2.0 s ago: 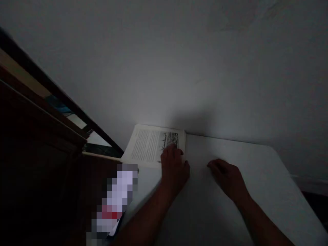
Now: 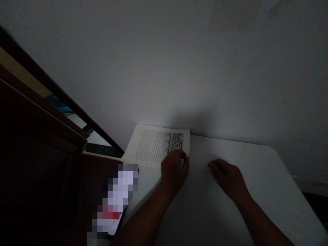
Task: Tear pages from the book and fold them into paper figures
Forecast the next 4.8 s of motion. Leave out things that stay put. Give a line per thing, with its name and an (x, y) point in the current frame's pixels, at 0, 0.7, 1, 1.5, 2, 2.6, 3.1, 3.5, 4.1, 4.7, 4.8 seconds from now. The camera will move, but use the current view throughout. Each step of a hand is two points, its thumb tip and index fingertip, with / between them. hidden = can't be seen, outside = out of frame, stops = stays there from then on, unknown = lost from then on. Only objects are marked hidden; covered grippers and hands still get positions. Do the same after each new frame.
printed book page with a ship illustration: (161, 148) (163, 148) (159, 147) (159, 147) (164, 148) (197, 155) (209, 159) (211, 160) (208, 168) (210, 174) (209, 174)
left hand: (186, 158)/(186, 159) (189, 160)/(189, 160) (189, 162)/(188, 152) (189, 165)/(182, 145) (188, 159)/(190, 156) (206, 180)/(210, 173) (194, 167)/(194, 164) (192, 161)/(186, 148) (195, 156)/(195, 154) (195, 157)/(197, 157) (194, 155)/(196, 157)
right hand: (210, 163)/(208, 168) (210, 163)/(208, 168) (211, 163)/(209, 168) (213, 163)/(211, 166) (212, 163)/(210, 167) (225, 154)/(204, 152) (221, 159)/(211, 151) (221, 160)/(218, 152) (212, 166)/(214, 155) (217, 162)/(214, 156) (217, 163)/(213, 156)

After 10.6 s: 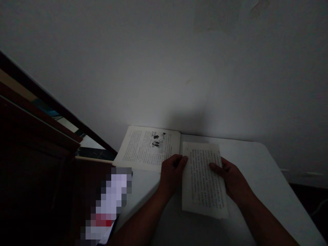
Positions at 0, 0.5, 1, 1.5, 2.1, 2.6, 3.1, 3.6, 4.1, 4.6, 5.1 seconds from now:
right hand: (211, 164)/(206, 155) (211, 163)/(206, 155) (211, 163)/(206, 155) (212, 162)/(206, 155) (212, 162)/(206, 154) (212, 162)/(205, 155) (208, 170)/(207, 160) (210, 169)/(208, 159) (214, 168)/(213, 158) (210, 170)/(217, 161) (211, 171)/(219, 166)

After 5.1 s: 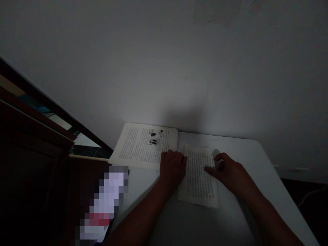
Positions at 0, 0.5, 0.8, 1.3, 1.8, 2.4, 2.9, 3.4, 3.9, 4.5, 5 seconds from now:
left hand: (186, 158)/(183, 162) (186, 157)/(183, 162) (186, 157)/(183, 161) (186, 158)/(184, 159) (186, 158)/(184, 153) (184, 161)/(184, 160) stops
right hand: (207, 168)/(215, 163) (207, 168)/(216, 163) (206, 168)/(215, 163) (206, 167)/(215, 163) (206, 168)/(215, 163) (206, 167)/(215, 162) (205, 167)/(214, 162) (206, 167)/(215, 164) (215, 168)/(223, 167) (219, 169)/(217, 168) (218, 174)/(214, 171)

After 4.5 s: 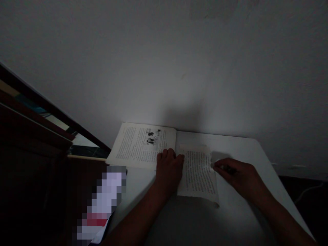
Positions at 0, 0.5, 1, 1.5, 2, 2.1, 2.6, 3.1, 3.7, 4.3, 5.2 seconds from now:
printed book page with a ship illustration: (197, 172) (198, 173) (198, 173) (197, 176) (197, 176) (197, 176) (198, 174) (199, 175) (198, 175) (198, 174) (205, 170)
left hand: (182, 160)/(182, 159) (183, 161)/(183, 158) (182, 160)/(182, 158) (182, 160)/(182, 158) (196, 172)/(197, 170) (208, 185)/(208, 181) (212, 192)/(213, 186) (213, 192)/(213, 187) (212, 190)/(213, 185) (212, 191)/(214, 184) (211, 199)/(214, 183)
right hand: (217, 168)/(215, 168) (216, 173)/(212, 171) (218, 183)/(213, 171) (219, 199)/(214, 176) (221, 201)/(214, 177) (220, 200)/(214, 175) (220, 198)/(216, 169) (218, 192)/(215, 161) (215, 182)/(213, 153) (214, 169)/(213, 147) (233, 159)/(233, 153)

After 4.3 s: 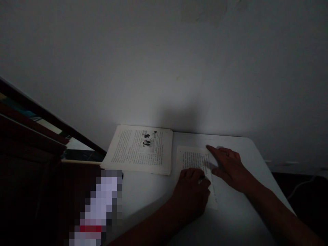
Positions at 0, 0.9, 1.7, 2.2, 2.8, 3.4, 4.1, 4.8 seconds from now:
printed book page with a ship illustration: (195, 176) (202, 171) (211, 179) (209, 188) (206, 202) (203, 199) (202, 200) (204, 206)
left hand: (209, 192)/(211, 185) (208, 201)/(210, 184) (189, 168)/(189, 157) (188, 169)/(189, 170) (192, 174)/(192, 173) (183, 171)/(182, 171) (175, 168)/(174, 169) (194, 181)/(193, 180)
right hand: (211, 169)/(209, 148) (228, 159)/(229, 153) (225, 167)/(228, 157) (217, 173)/(218, 159) (196, 174)/(197, 177) (201, 174)/(200, 176) (205, 176)/(203, 176) (203, 180)/(202, 182)

